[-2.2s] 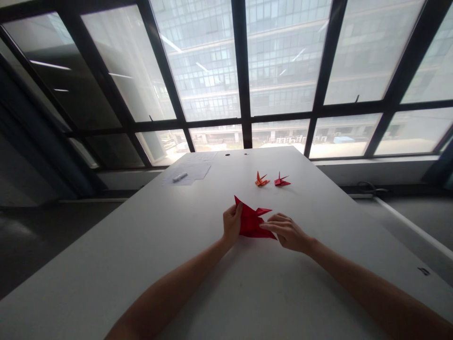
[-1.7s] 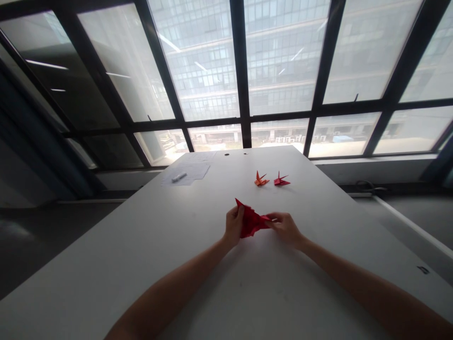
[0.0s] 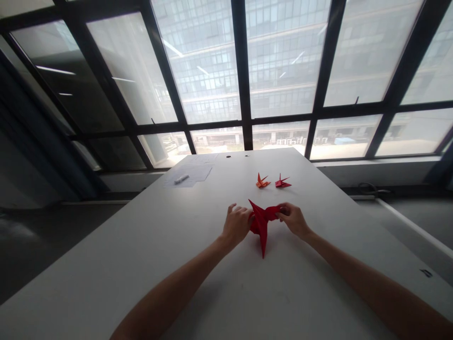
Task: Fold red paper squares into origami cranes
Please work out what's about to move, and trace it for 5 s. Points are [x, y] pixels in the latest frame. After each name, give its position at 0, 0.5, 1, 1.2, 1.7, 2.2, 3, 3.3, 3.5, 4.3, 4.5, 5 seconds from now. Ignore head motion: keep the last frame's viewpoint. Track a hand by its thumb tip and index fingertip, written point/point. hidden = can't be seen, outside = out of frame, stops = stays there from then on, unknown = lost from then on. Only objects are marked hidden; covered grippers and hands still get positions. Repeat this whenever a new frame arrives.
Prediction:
red origami paper: [261, 221] [258, 231] [257, 204] [253, 206] [252, 204] [249, 207] [248, 209] [247, 209] [249, 208] [255, 199] [255, 199] [253, 192]
left hand: [254, 215]/[256, 215] [250, 218]/[252, 221] [247, 205]/[246, 205] [245, 207]/[245, 205] [241, 203]/[240, 204] [239, 204]/[239, 203] [243, 205]/[242, 205] [241, 203]/[239, 205] [237, 200]/[235, 203] [247, 208]/[245, 212] [247, 208]/[245, 211] [245, 203]/[241, 205]
right hand: [275, 212]/[276, 209] [263, 225]/[266, 223] [268, 195]/[267, 196] [263, 195]/[262, 196] [263, 200]/[263, 199] [257, 201]/[258, 196] [258, 209]/[251, 203] [257, 210]/[252, 204] [260, 201]/[259, 204] [267, 195]/[271, 204] [268, 194]/[271, 204] [267, 195]/[267, 201]

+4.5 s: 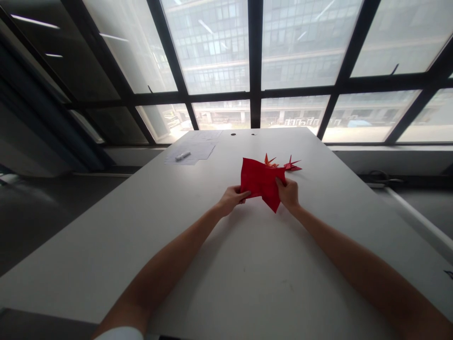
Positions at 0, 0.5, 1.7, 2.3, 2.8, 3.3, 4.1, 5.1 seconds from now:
red origami paper: [262, 181] [260, 174] [251, 199] [256, 202] [246, 190] [228, 180] [229, 193] [221, 183]
left hand: [252, 191]/[250, 193] [251, 186]/[246, 187] [239, 180]/[239, 185] [241, 182]/[241, 186] [230, 175]/[231, 178] [214, 166]/[219, 161] [230, 182]/[230, 172] [229, 180]/[228, 171]
right hand: [277, 177]/[279, 188] [277, 178]/[276, 185] [264, 187]/[267, 193] [270, 177]/[268, 184] [262, 162]/[265, 175] [224, 205]/[218, 196] [232, 190]/[234, 178] [271, 168]/[273, 160]

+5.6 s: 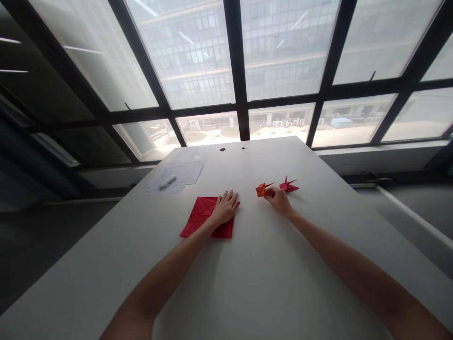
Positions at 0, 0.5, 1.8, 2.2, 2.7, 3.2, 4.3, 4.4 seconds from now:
red origami paper: [208, 217] [205, 228] stops
orange origami paper: [263, 191] [256, 198] [262, 199] [262, 199] [258, 200] [255, 200] [260, 203] [260, 205]
left hand: [238, 202]/[236, 192] [256, 195]/[258, 196] [261, 202]/[258, 199] [258, 200]/[257, 200] [257, 199]/[255, 200] [258, 199]/[257, 198] [259, 199]/[260, 201] [258, 199]/[260, 201]
right hand: [265, 196]/[264, 193] [259, 203]/[258, 201] [265, 199]/[263, 201] [264, 200]/[263, 202] [261, 203]/[260, 200] [260, 204]/[262, 198] [267, 200]/[267, 202] [267, 201]/[266, 203]

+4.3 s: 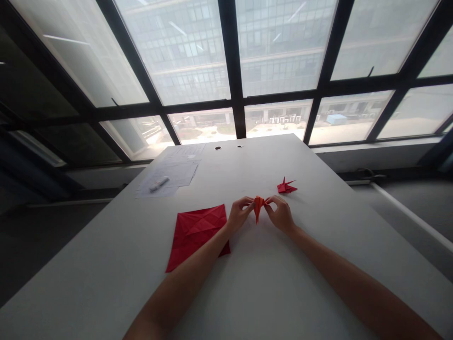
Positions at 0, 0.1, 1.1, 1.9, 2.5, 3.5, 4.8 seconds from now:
left hand: [256, 203]/[257, 204] [255, 203]/[257, 204] [259, 206]/[261, 201] [252, 199]/[262, 201] [254, 201]/[256, 202] [247, 195]/[247, 190] [260, 207]/[257, 204]

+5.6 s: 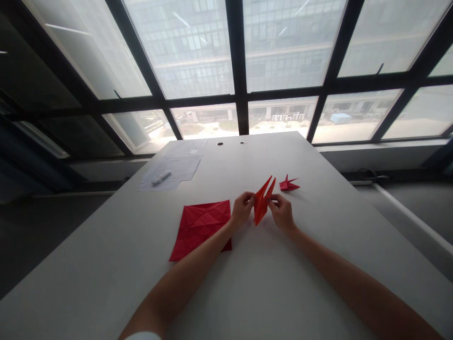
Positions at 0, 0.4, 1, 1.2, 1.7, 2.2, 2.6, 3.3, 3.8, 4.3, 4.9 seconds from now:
orange origami paper: [262, 201] [264, 199] [263, 198] [261, 200] [260, 202] [260, 197] [259, 198] [255, 194] [256, 198] [260, 197] [267, 198]
left hand: [256, 196]/[258, 198] [258, 198]/[258, 199] [256, 198]/[253, 196] [257, 198]/[256, 199] [259, 201]/[255, 199] [249, 193]/[249, 197] [256, 198]/[253, 188] [252, 194]/[251, 193] [259, 202]/[257, 200] [253, 197]/[251, 196] [256, 200]/[254, 191]
right hand: [268, 199]/[266, 199] [268, 199]/[269, 197] [272, 198]/[269, 201] [271, 199]/[268, 200] [268, 202]/[265, 204] [273, 199]/[271, 200] [269, 200]/[265, 200] [264, 201]/[264, 195] [260, 205]/[257, 204] [266, 201]/[267, 201] [275, 195]/[273, 197]

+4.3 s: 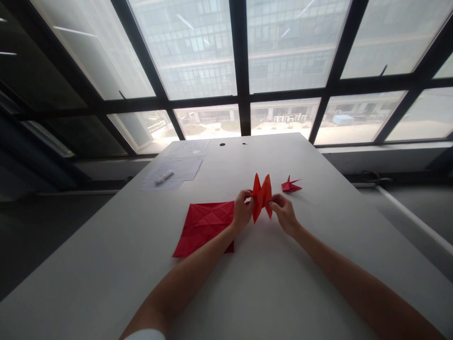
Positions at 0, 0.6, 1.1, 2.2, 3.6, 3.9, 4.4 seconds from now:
orange origami paper: [262, 197] [269, 199] [262, 200] [269, 197] [271, 202] [272, 214] [273, 227]
left hand: [255, 197]/[254, 197] [259, 201]/[257, 191] [253, 195]/[253, 197] [257, 196]/[257, 197] [252, 193]/[254, 199] [254, 198]/[254, 204] [274, 232]/[278, 211]
right hand: [268, 202]/[269, 201] [277, 196]/[275, 198] [283, 195]/[277, 196] [291, 188]/[289, 191] [281, 224]/[276, 226] [290, 233]/[281, 236] [293, 242]/[282, 238]

